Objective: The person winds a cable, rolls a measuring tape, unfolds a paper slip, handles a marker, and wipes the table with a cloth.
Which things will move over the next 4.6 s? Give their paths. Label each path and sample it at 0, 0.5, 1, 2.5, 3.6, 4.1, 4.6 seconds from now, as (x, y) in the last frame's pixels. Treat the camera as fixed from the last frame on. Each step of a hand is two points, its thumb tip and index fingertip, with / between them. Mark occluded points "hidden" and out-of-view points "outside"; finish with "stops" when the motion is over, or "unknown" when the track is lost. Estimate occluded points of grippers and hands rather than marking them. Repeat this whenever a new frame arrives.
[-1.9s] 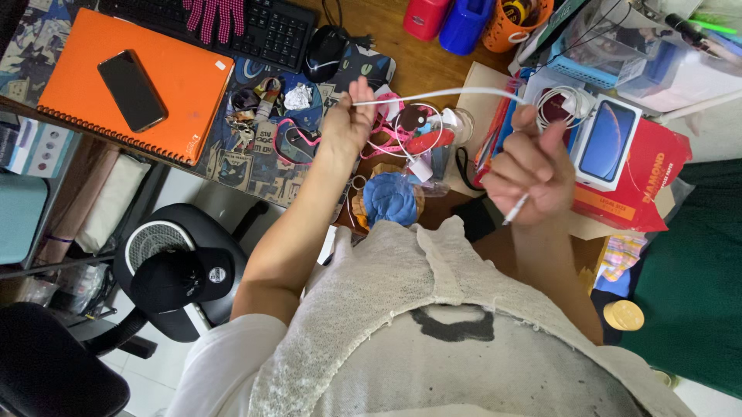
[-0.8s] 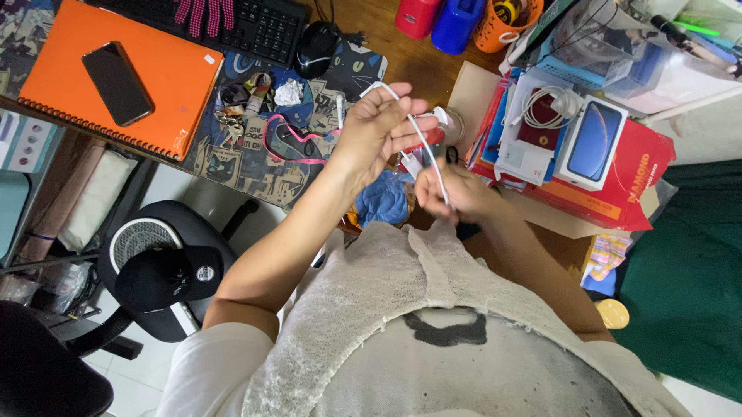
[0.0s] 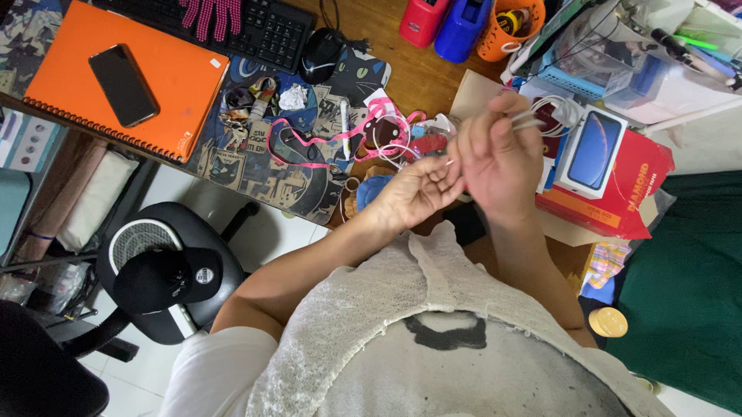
white charging cable with plug: (446, 156) (442, 148) (461, 154) (412, 122) (417, 134) (425, 143) (440, 161)
left hand: (444, 156)/(445, 160) (457, 170)/(462, 148) (450, 180)/(440, 123) (403, 78)/(414, 68) (409, 109)/(414, 117) (403, 136)/(412, 136) (427, 167)/(416, 119)
right hand: (508, 131)/(495, 112) (468, 159)/(465, 157) (484, 152)/(497, 183) (420, 108)/(408, 106) (435, 138)/(430, 125) (430, 131)/(431, 128) (437, 149)/(433, 138)

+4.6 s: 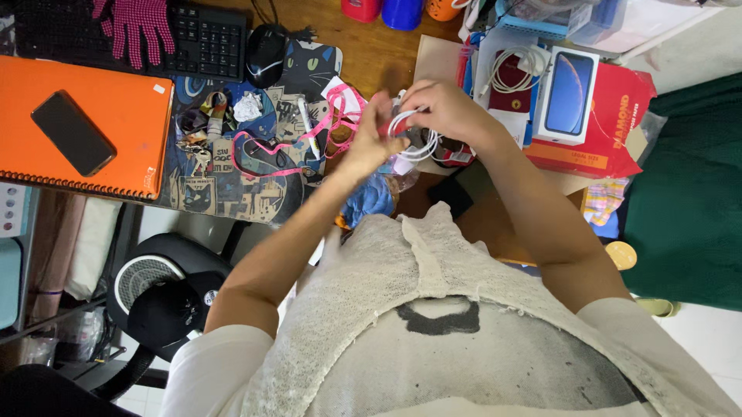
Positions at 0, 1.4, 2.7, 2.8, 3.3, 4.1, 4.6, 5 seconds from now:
white charging cable with plug: (414, 134) (396, 123) (387, 77) (383, 71) (400, 101) (410, 101) (403, 120) (394, 123)
brown leather snap cable holder: hidden (432, 133) (405, 134) (412, 132) (423, 162) (425, 142) (416, 140) (409, 138)
left hand: (404, 143)/(382, 97) (389, 105)/(386, 99) (361, 69)/(372, 71) (349, 56)/(361, 57) (381, 78)/(386, 62) (394, 104)/(398, 97) (396, 103)/(398, 103) (378, 116)/(385, 119)
right hand: (407, 124)/(400, 113) (393, 174)/(415, 164) (445, 193)/(436, 180) (433, 197)/(424, 185) (417, 192)/(408, 174) (418, 76)/(407, 66) (393, 97)/(385, 98) (410, 81)/(399, 77)

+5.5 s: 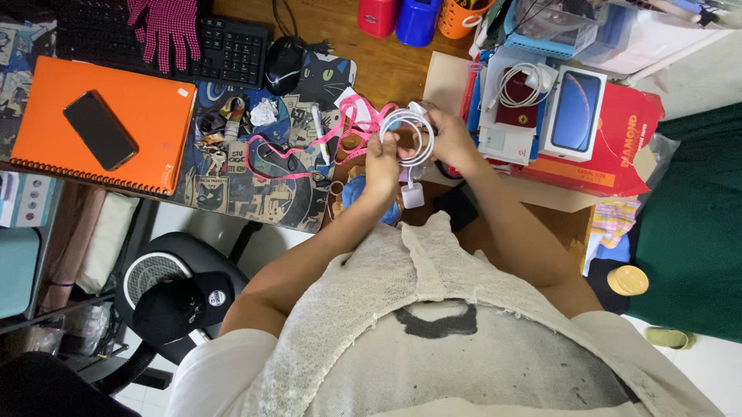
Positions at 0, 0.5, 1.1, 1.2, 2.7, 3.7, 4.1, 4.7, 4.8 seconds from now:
white charging cable with plug: (407, 137) (398, 136) (397, 136) (397, 136) (417, 132) (412, 141) (411, 141) (409, 157) (410, 162)
brown leather snap cable holder: (408, 141) (405, 140) (419, 149) (419, 149) (418, 136) (420, 153) (420, 157) (416, 163) (417, 167)
left hand: (388, 134)/(395, 138) (378, 135)/(386, 138) (385, 131)/(387, 135) (387, 131)/(388, 137) (402, 141)/(406, 141) (412, 154)/(414, 156) (413, 157)/(420, 164) (412, 162)/(412, 117) (411, 170)/(424, 136)
right hand: (410, 146)/(413, 133) (420, 143)/(413, 132) (410, 172)/(414, 141) (412, 171)/(408, 136) (431, 129)/(429, 137) (424, 168)/(426, 149) (418, 162)/(417, 155) (424, 169)/(420, 162) (426, 174)/(422, 169)

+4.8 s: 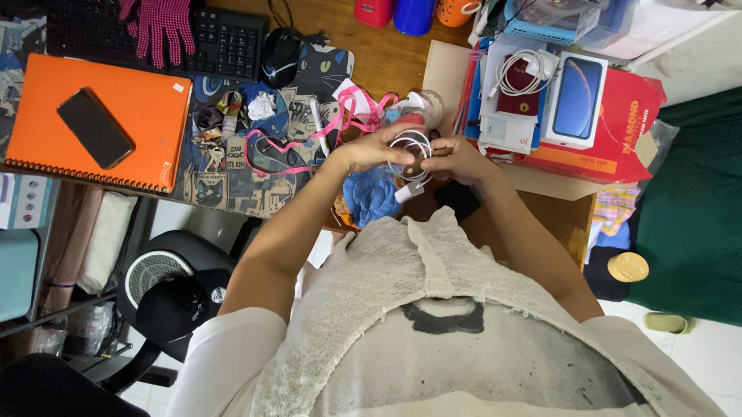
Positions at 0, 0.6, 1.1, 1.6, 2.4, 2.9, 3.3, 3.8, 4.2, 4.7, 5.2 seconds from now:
white charging cable with plug: (410, 154) (410, 149) (409, 149) (410, 147) (414, 141) (418, 155) (418, 165) (415, 168) stops
brown leather snap cable holder: (417, 159) (419, 155) (424, 150) (420, 152) (418, 144) (423, 148) (418, 153) (418, 152) (420, 153) stops
left hand: (411, 162)/(423, 128) (411, 153)/(406, 140) (407, 150)/(406, 145) (408, 151)/(408, 149) (421, 156)/(417, 146) (430, 159)/(425, 147) (425, 168)/(423, 151) (424, 163)/(411, 146) (411, 144)/(410, 141) (399, 136)/(398, 134) (411, 157)/(403, 148)
right hand: (426, 165)/(422, 160) (429, 148)/(427, 141) (426, 150)/(446, 133) (437, 147)/(433, 145) (436, 138)/(434, 138) (432, 143)/(431, 140) (428, 146)/(424, 141) (431, 154)/(419, 144) (425, 152)/(418, 144) (428, 149)/(422, 143) (432, 151)/(430, 144)

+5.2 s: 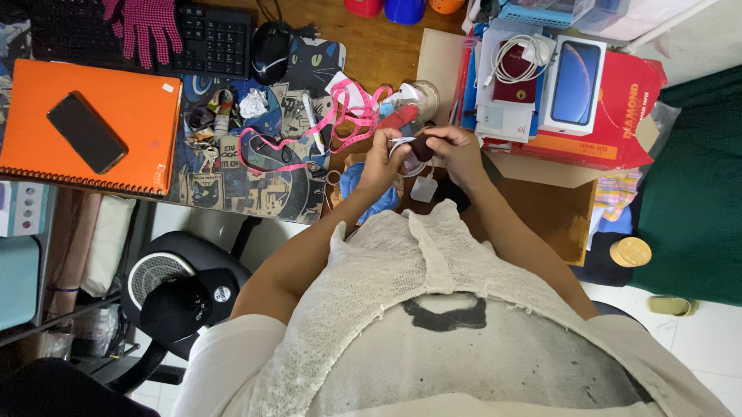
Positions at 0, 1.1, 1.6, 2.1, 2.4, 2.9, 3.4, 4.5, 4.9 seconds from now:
white charging cable with plug: (407, 156) (413, 164) (420, 172) (410, 156) (428, 158) (549, 83) (550, 27) (561, 29) (561, 29)
brown leather snap cable holder: (421, 147) (416, 152) (425, 156) (416, 133) (428, 133) (557, 43) (539, 12) (555, 11) (555, 11)
clear plastic bag of colorful items: (398, 120) (398, 120) (398, 120) (398, 120) (398, 120) (398, 120) (398, 120) (398, 120) (423, 120)
left hand: (407, 149)/(399, 140) (414, 161)/(416, 151) (414, 162)/(419, 154) (402, 137)/(400, 122) (412, 149)/(412, 134) (522, 66)/(506, 51) (513, 59)/(501, 43) (416, 145)/(415, 137) (405, 124)/(402, 126)
right hand: (429, 142)/(426, 134) (420, 160)/(432, 155) (420, 163)/(434, 145) (421, 192)/(427, 172) (422, 181)/(435, 156) (543, 98)/(541, 81) (531, 53)/(568, 22) (470, 123)/(470, 107) (446, 151)/(445, 149)

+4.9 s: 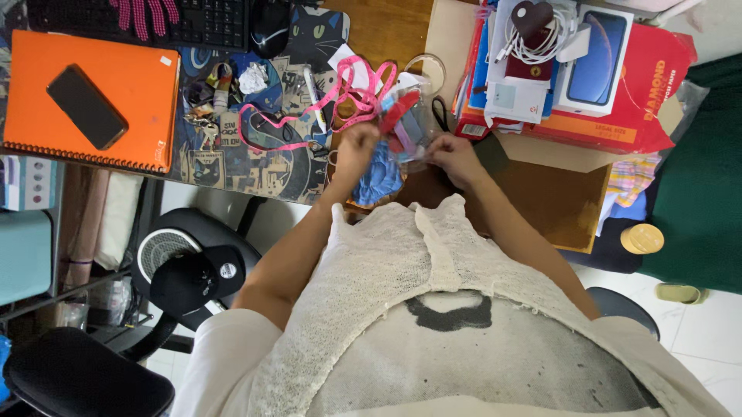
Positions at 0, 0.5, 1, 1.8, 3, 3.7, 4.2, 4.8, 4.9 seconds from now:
clear plastic bag of colorful items: (405, 123) (423, 122) (438, 131) (473, 162) (608, 80) stops
pink measuring tape: (350, 96) (350, 96) (350, 96) (350, 96) (353, 99) (409, 125) (453, 159) (438, 146) (431, 178)
left hand: (381, 130)/(381, 130) (391, 99)/(394, 92) (398, 119)/(392, 73) (475, 151)/(474, 136) (353, 120)/(350, 103) (417, 122)/(422, 110) (463, 158)/(462, 159) (439, 119)/(436, 142) (451, 143)/(458, 158)
right hand: (427, 157)/(426, 155) (488, 149)/(498, 143) (496, 125)/(494, 123) (529, 127)/(517, 114) (633, 54)/(657, 55) (424, 134)/(421, 137) (498, 82)/(483, 63) (504, 125)/(473, 141) (512, 122)/(482, 137)

